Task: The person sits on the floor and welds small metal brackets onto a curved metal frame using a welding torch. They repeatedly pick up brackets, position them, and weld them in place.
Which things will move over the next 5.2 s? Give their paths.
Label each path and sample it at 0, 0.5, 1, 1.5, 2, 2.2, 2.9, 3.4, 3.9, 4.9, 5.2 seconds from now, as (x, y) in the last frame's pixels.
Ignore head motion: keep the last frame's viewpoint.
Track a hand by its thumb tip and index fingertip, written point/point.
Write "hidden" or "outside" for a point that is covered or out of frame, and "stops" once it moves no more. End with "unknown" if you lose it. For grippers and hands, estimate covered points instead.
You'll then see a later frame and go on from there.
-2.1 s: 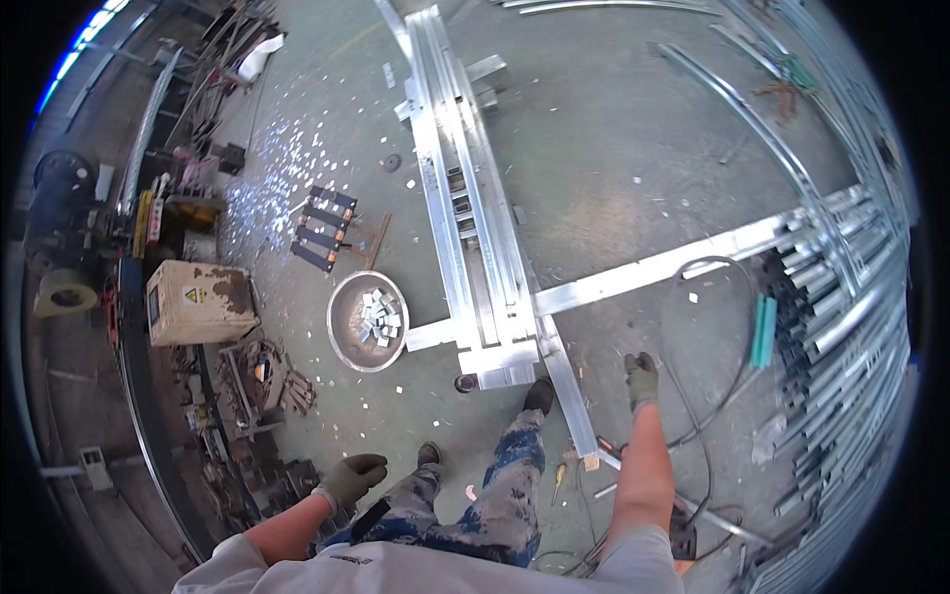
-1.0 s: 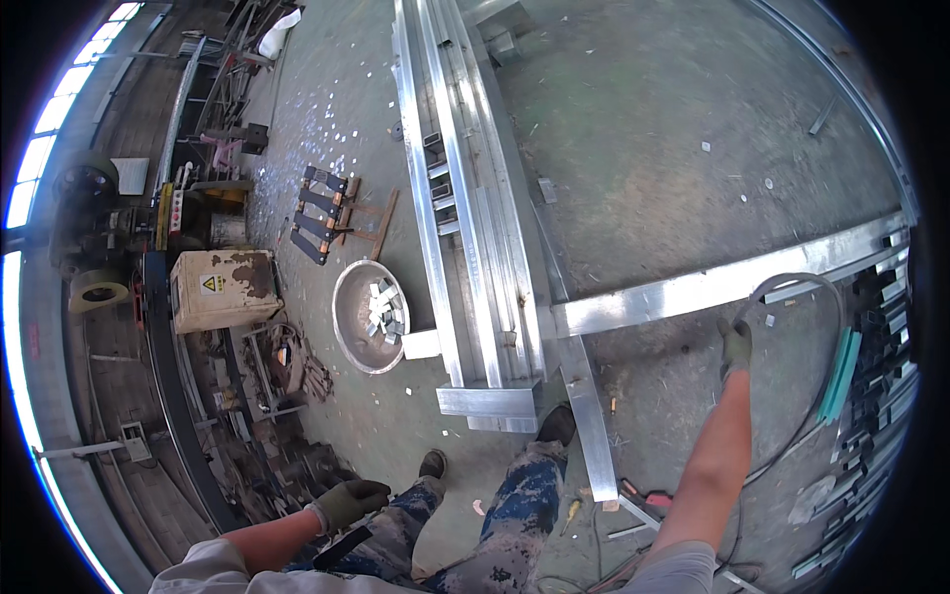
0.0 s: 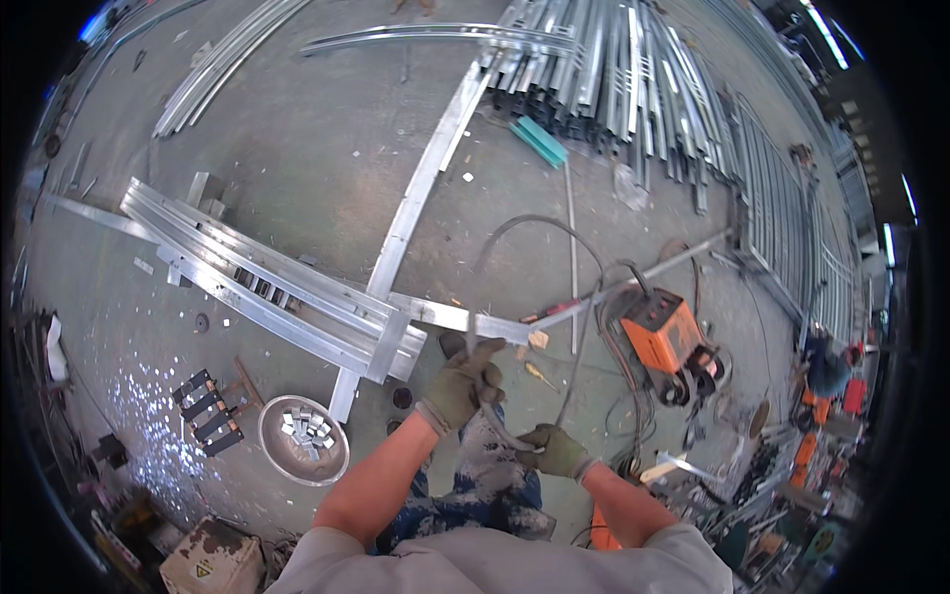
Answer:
red welding torch with cable: (558, 309) (567, 338) (550, 397) (435, 396) (532, 423) (547, 379) (215, 365) (213, 318) (226, 287) (346, 412) (326, 364)
left hand: (486, 350)/(503, 349) (499, 523)/(507, 508) (511, 430)/(543, 428) (585, 533)/(580, 532) (561, 585)/(563, 569) (491, 568)/(489, 525) (177, 409)/(223, 397) (180, 335)/(197, 331) (194, 328)/(224, 307) (237, 338)/(244, 340) (259, 337)/(268, 337)
right hand: (518, 458)/(514, 444) (642, 414)/(609, 395) (538, 548)/(526, 524) (613, 414)/(573, 417) (587, 398)/(581, 392) (633, 378)/(621, 369) (313, 513)/(309, 487) (288, 427)/(297, 413) (184, 340)/(204, 315) (295, 400)/(301, 381) (282, 359)/(290, 344)

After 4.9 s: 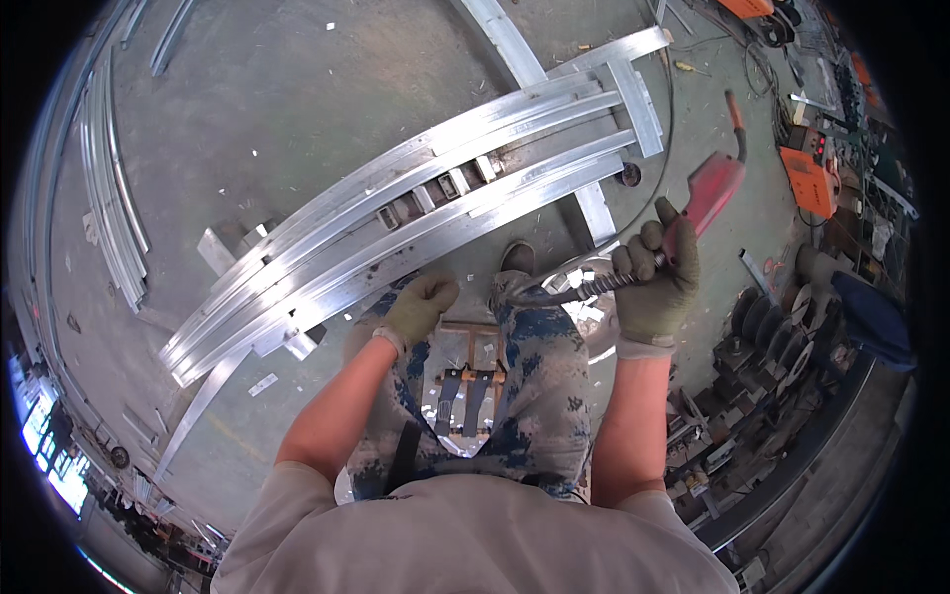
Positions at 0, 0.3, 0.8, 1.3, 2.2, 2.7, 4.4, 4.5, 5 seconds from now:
red welding torch with cable: (710, 193) (612, 179) (492, 188) (427, 211) (341, 223) (310, 233) (313, 244) stops
small rectangular metal bracket: hidden hidden hidden hidden hidden (501, 216) (439, 154) stops
left hand: (454, 288)/(455, 283) (477, 253)/(480, 244) (456, 270)/(463, 243) (436, 278)/(447, 256) (388, 267)/(393, 244) (376, 253)/(385, 238) (384, 268)/(400, 251) stops
right hand: (692, 230)/(663, 204) (587, 218)/(561, 196) (466, 275)/(461, 243) (604, 288)/(605, 291) (589, 287)/(585, 288) (507, 235)/(509, 204) (432, 165)/(437, 160) stops

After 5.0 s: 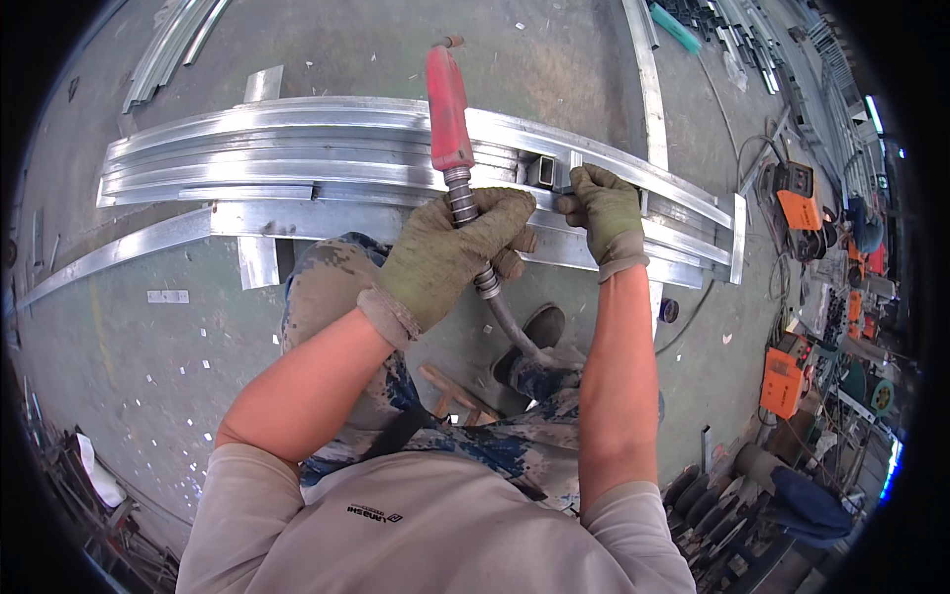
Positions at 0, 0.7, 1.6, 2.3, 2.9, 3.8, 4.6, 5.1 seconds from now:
red welding torch with cable: (448, 111) (443, 116) (595, 178) hidden (667, 411) hidden hidden hidden
left hand: (519, 202)/(528, 212) (516, 201)/(523, 208) (548, 306)/(538, 290) (547, 189)/(529, 135) (528, 165)/(521, 106) (538, 188)/(537, 128) (532, 202)/(539, 126) (529, 204)/(539, 134)
right hand: (571, 169)/(568, 172) (563, 168)/(559, 174) (552, 222)/(546, 221) (866, 416)/(873, 396) (647, 428)/(650, 416) (657, 265)/(635, 272) (562, 158)/(566, 169) (567, 157)/(571, 166)

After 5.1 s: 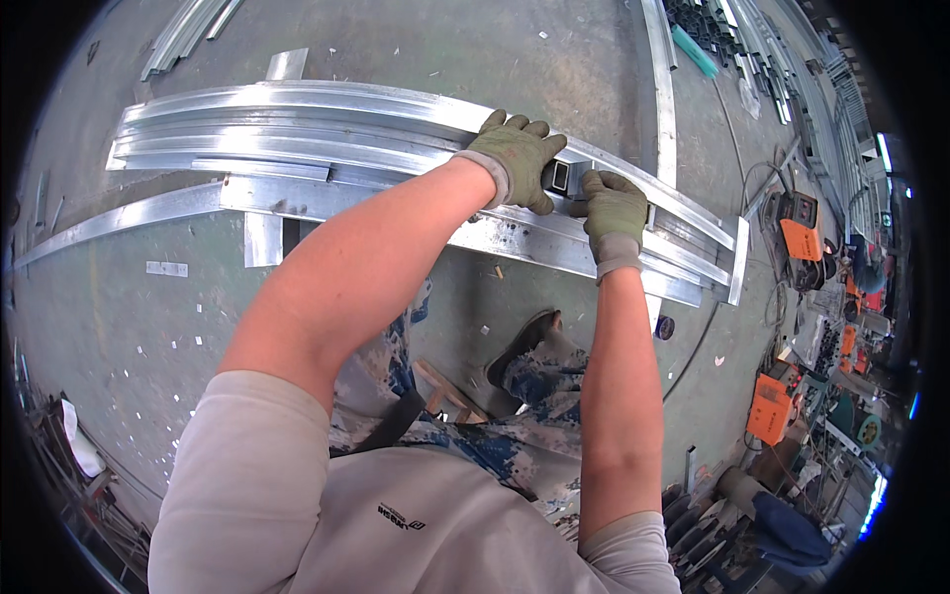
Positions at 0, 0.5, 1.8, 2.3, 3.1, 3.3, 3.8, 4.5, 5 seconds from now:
small rectangular metal bracket: (577, 178) (584, 179) (582, 177) (578, 166) (639, 363) (670, 413) (675, 387) (684, 382) (652, 420)
small rectangular metal bracket: hidden hidden hidden hidden hidden hidden hidden (653, 404) (665, 424)
left hand: (541, 209)/(557, 142) (537, 217)/(536, 168) (517, 215)/(519, 162) (515, 212)/(513, 162) (622, 381)/(643, 329) (651, 428)/(675, 383) (674, 407)/(664, 356) (669, 408)/(682, 358) (625, 451)/(675, 385)
right hand: (582, 168)/(584, 176) (585, 172)/(587, 182) (587, 168)/(579, 186) (573, 162)/(579, 178) (673, 426)/(656, 390) (630, 426)/(624, 420) (555, 400)/(560, 402) (660, 411)/(646, 403) (664, 435)/(662, 411)

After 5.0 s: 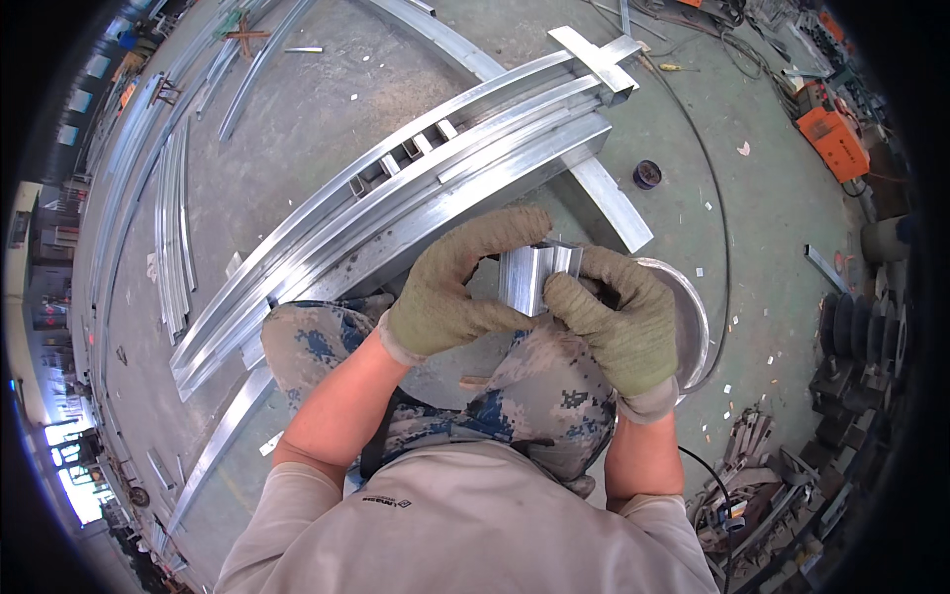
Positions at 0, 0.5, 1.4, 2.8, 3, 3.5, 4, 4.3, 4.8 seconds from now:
small rectangular metal bracket: (520, 279) (475, 285) (368, 216) (292, 177) (291, 181) (298, 173) (303, 176) (322, 179) (331, 183)
small rectangular metal bracket: (558, 270) (523, 283) (447, 213) hidden hidden hidden hidden hidden hidden
left hand: (536, 332)/(534, 225) (499, 339)/(498, 239) (380, 242)/(362, 184) (302, 181)/(294, 165) (301, 183)/(293, 168) (307, 181)/(300, 166) (310, 182)/(301, 167) (328, 180)/(320, 163) (342, 186)/(329, 166)
right hand: (551, 282)/(553, 261) (517, 280)/(507, 283) (412, 208)/(418, 217) (388, 163)/(408, 162) (385, 164)/(404, 167) (410, 185)/(414, 160) (390, 179)/(396, 177) (404, 179)/(405, 177) (387, 173)/(405, 164)

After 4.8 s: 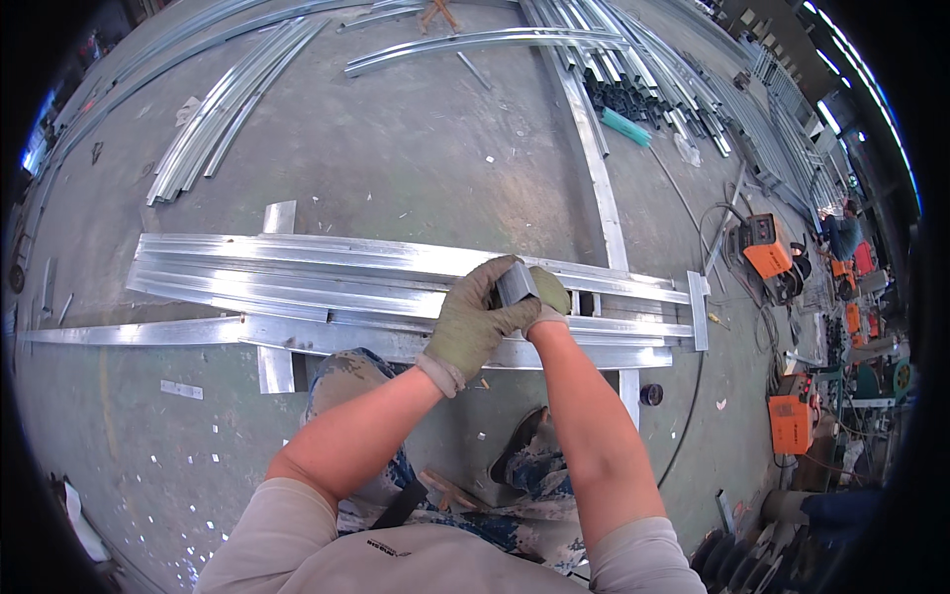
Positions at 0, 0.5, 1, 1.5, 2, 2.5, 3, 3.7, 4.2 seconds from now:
small rectangular metal bracket: (515, 285) (515, 284) (553, 300) (546, 302) (517, 294) (552, 324) (647, 467) hidden hidden
left hand: (533, 305)/(517, 264) (542, 306)/(524, 260) (569, 328)/(552, 274) (561, 326)/(546, 276) (532, 314)/(521, 271) (538, 353)/(545, 295) (523, 353)/(532, 314) (477, 347)/(482, 327) (497, 346)/(502, 328)
right hand: (507, 277)/(519, 277) (509, 278)/(527, 265) (537, 281)/(551, 276) (522, 271)/(535, 272) (503, 255)/(517, 268) (550, 327)/(544, 311) (647, 462)/(644, 455) (561, 491)/(551, 493) (566, 545)/(561, 540)

